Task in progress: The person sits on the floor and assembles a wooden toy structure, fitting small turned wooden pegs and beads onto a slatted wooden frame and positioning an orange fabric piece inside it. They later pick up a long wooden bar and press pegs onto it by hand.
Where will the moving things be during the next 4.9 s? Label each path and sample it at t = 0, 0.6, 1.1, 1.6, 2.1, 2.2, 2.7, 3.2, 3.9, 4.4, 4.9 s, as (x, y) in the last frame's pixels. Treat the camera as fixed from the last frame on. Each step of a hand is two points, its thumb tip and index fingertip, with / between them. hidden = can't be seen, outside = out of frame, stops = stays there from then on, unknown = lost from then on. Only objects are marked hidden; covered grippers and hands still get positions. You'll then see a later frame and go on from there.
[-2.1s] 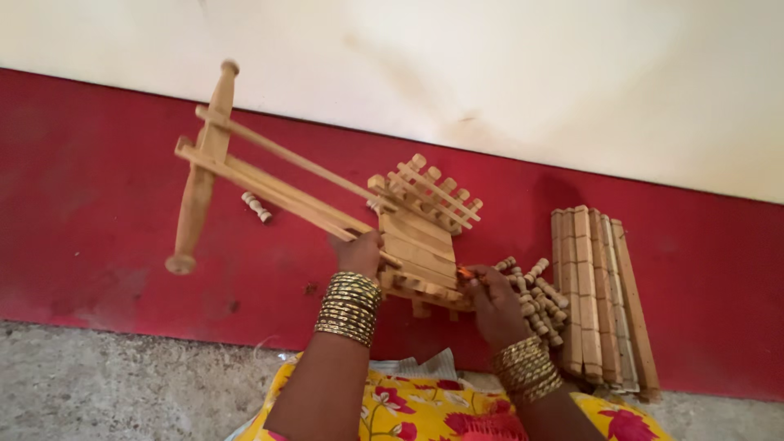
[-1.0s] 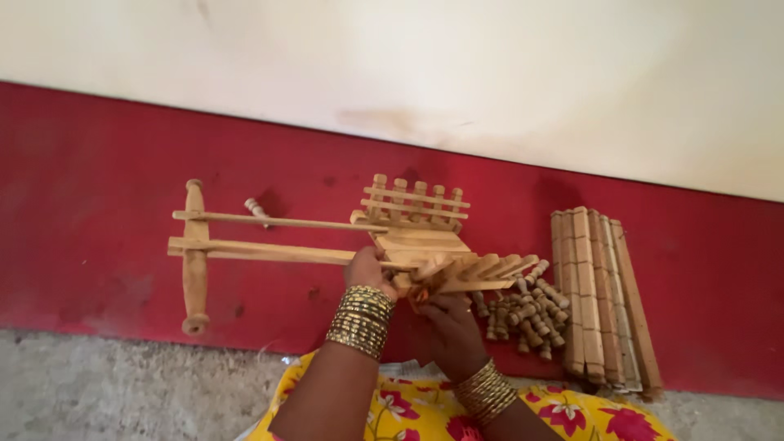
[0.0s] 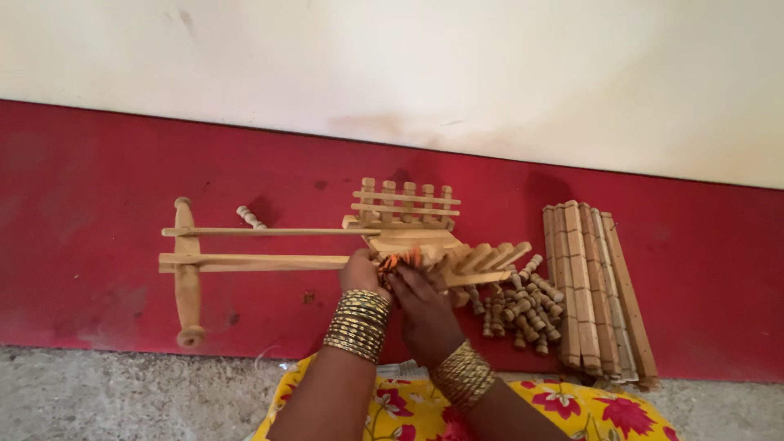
orange patterned cloth: (398, 262) (460, 241) (480, 258) (456, 282) (466, 276) (468, 278) (470, 278) (512, 259) (413, 277) (444, 283) (452, 323)
left hand: (372, 249)/(381, 249) (365, 252)/(372, 247) (363, 252)/(372, 247) (361, 253)/(375, 247) (352, 255)/(359, 252) (352, 254)/(360, 250) (348, 253)/(353, 251) (346, 251)/(353, 249) (352, 250)/(357, 249) (355, 243)/(366, 242) (375, 246)/(372, 242)
right hand: (417, 304)/(399, 281) (467, 277)/(463, 265) (477, 283)/(476, 275) (462, 302)/(463, 287) (461, 294)/(459, 277) (468, 295)/(467, 280) (478, 287)/(481, 273) (503, 270)/(510, 265) (434, 301)/(424, 292) (448, 300)/(440, 290) (464, 328)/(463, 326)

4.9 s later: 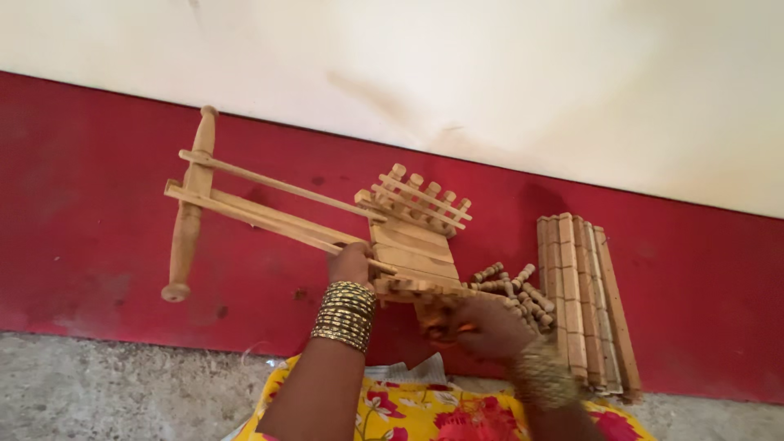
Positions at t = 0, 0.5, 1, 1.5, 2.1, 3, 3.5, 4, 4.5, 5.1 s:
wooden toy bullock cart: (375, 239) (398, 229) (416, 226) (403, 225) (400, 226) (398, 230) (405, 228) (412, 228) (418, 227) (379, 213)
orange patterned cloth: (441, 328) (448, 179) (482, 201) (481, 202) (434, 222) (456, 229) (506, 206) (492, 212) (507, 231) (395, 182)
left hand: (367, 247)/(364, 242) (401, 247)/(386, 215) (418, 246)/(404, 211) (410, 247)/(392, 212) (406, 247)/(387, 215) (401, 252)/(384, 213) (409, 255)/(393, 214) (419, 252)/(401, 212) (426, 255)/(410, 214) (423, 238)/(412, 209)
right hand: (453, 333)/(452, 332) (461, 209)/(449, 198) (493, 217)/(504, 200) (499, 199)/(499, 193) (442, 233)/(439, 218) (457, 238)/(458, 218) (508, 208)/(513, 198) (501, 202)/(503, 201) (497, 224)/(501, 214) (400, 196)/(395, 170)

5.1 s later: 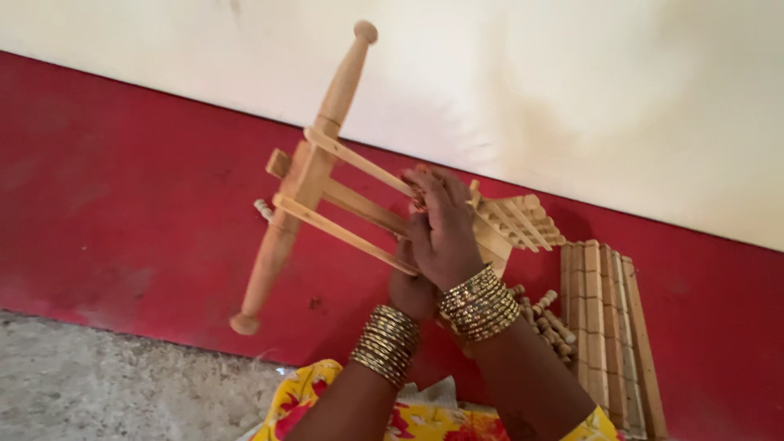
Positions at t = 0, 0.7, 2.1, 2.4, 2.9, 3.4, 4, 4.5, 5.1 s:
wooden toy bullock cart: (398, 225) (373, 197) (452, 223) (441, 241) (410, 234) (391, 253) (404, 246) (407, 252) (421, 253)
orange patterned cloth: (419, 196) (376, 153) (372, 221) (424, 258) (578, 275) (508, 304) (521, 285) (518, 283) (510, 289)
left hand: (441, 254)/(432, 224) (463, 248)/(460, 216) (410, 256)/(406, 229) (447, 275)/(446, 248) (383, 258)/(392, 215) (324, 237)/(330, 226) (334, 231)/(336, 214) (347, 223)/(346, 214) (366, 225)/(363, 215)
right hand: (422, 210)/(419, 185) (383, 191)/(376, 144) (382, 246)/(379, 215) (435, 277)/(427, 256) (579, 277)/(573, 259) (516, 316)/(501, 312) (526, 297)/(516, 285) (522, 304)/(506, 290) (516, 312)/(503, 299)

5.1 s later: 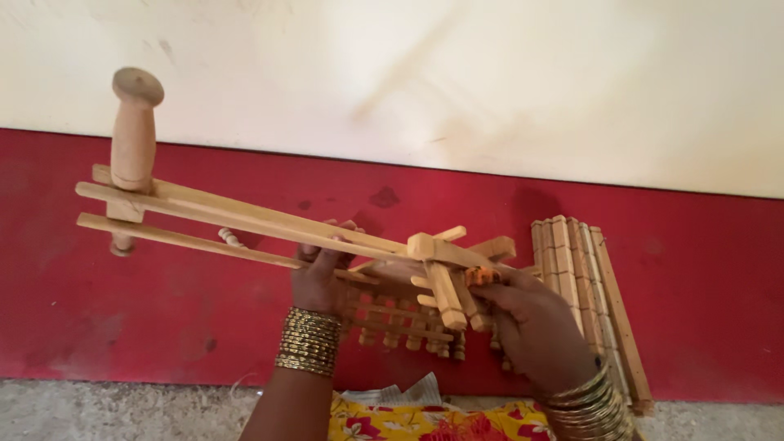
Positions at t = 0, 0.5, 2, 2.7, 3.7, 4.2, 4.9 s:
wooden toy bullock cart: (394, 255) (402, 257) (399, 254) (386, 252) (341, 236) (367, 237) (380, 227)
orange patterned cloth: (483, 277) (529, 270) (508, 267) (562, 242) (439, 302) (432, 268) (442, 290)
left hand: (336, 236)/(332, 226) (348, 238)/(349, 229) (344, 239)/(346, 229) (322, 237)/(323, 229) (331, 242)/(292, 193) (361, 257)/(346, 202) (371, 247)/(367, 210)
right hand: (491, 298)/(478, 287) (522, 281)/(523, 277) (514, 278)/(506, 276) (543, 254)/(545, 239) (436, 315)/(434, 310) (430, 264)/(429, 260) (432, 297)/(422, 292)

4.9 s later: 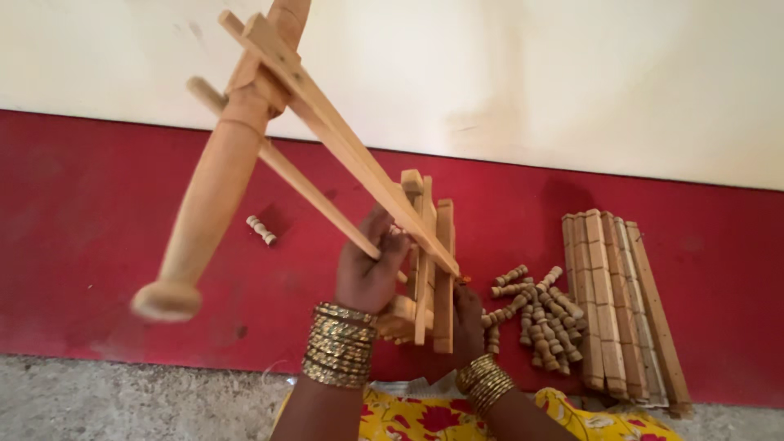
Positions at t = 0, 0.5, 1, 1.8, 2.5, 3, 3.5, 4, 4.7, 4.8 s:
wooden toy bullock cart: (407, 218) (409, 210) (422, 217) (423, 220) (420, 209) (422, 210) (427, 218) (431, 201) stops
orange patterned cloth: (463, 282) hidden hidden hidden (464, 261) (454, 305) (436, 319) (458, 234) (477, 201) (475, 213)
left hand: (398, 238)/(394, 200) (412, 252)/(412, 206) (414, 264)/(424, 216) (414, 272)/(436, 227) (415, 250)/(422, 196) (416, 251)/(423, 198) (417, 255)/(429, 200) (423, 263)/(440, 211) (435, 261)/(447, 218) (435, 256)/(444, 211)
right hand: (452, 289)/(443, 284) (454, 249)/(437, 242) (464, 268)/(449, 259) (484, 214)/(480, 204) (461, 279)/(458, 269) (464, 315)/(459, 314) (416, 365)/(419, 340) (476, 229)/(465, 210) (476, 219)/(468, 208) (479, 227)/(473, 215)

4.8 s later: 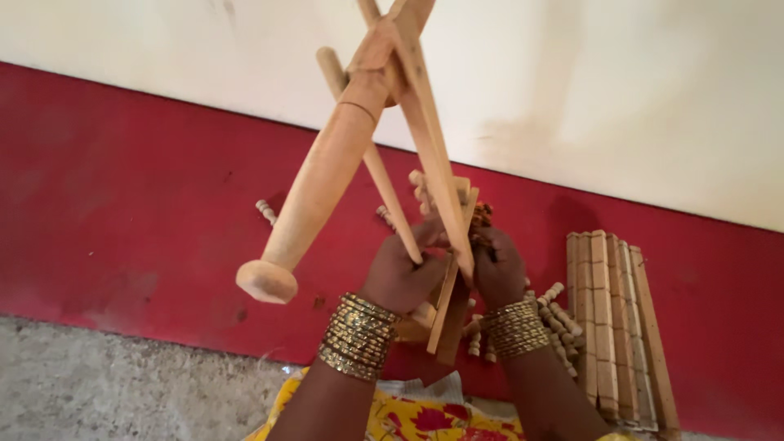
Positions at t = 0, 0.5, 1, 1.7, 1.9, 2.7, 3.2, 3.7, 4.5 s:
wooden toy bullock cart: (446, 206) (438, 192) (453, 184) (460, 193) (484, 212) (519, 231) (475, 235) (464, 216) (436, 231)
orange patterned cloth: (480, 222) (501, 107) (479, 251) (429, 259) (595, 189) (546, 194) (584, 250) (652, 107) (415, 62)
left hand: (441, 259)/(455, 216) (461, 264)/(471, 239) (450, 258)/(467, 224) (453, 258)/(459, 241) (457, 278)/(480, 246) (515, 288)/(458, 188) (474, 249)/(421, 191) (465, 235)/(411, 175) (452, 243)/(405, 185)
right hand: (483, 236)/(478, 224) (483, 166)/(497, 102) (479, 269)/(466, 244) (430, 274)/(431, 232) (578, 206)/(565, 165) (531, 211)/(532, 186) (614, 252)/(607, 207) (628, 146)/(649, 88) (446, 133)/(407, 69)

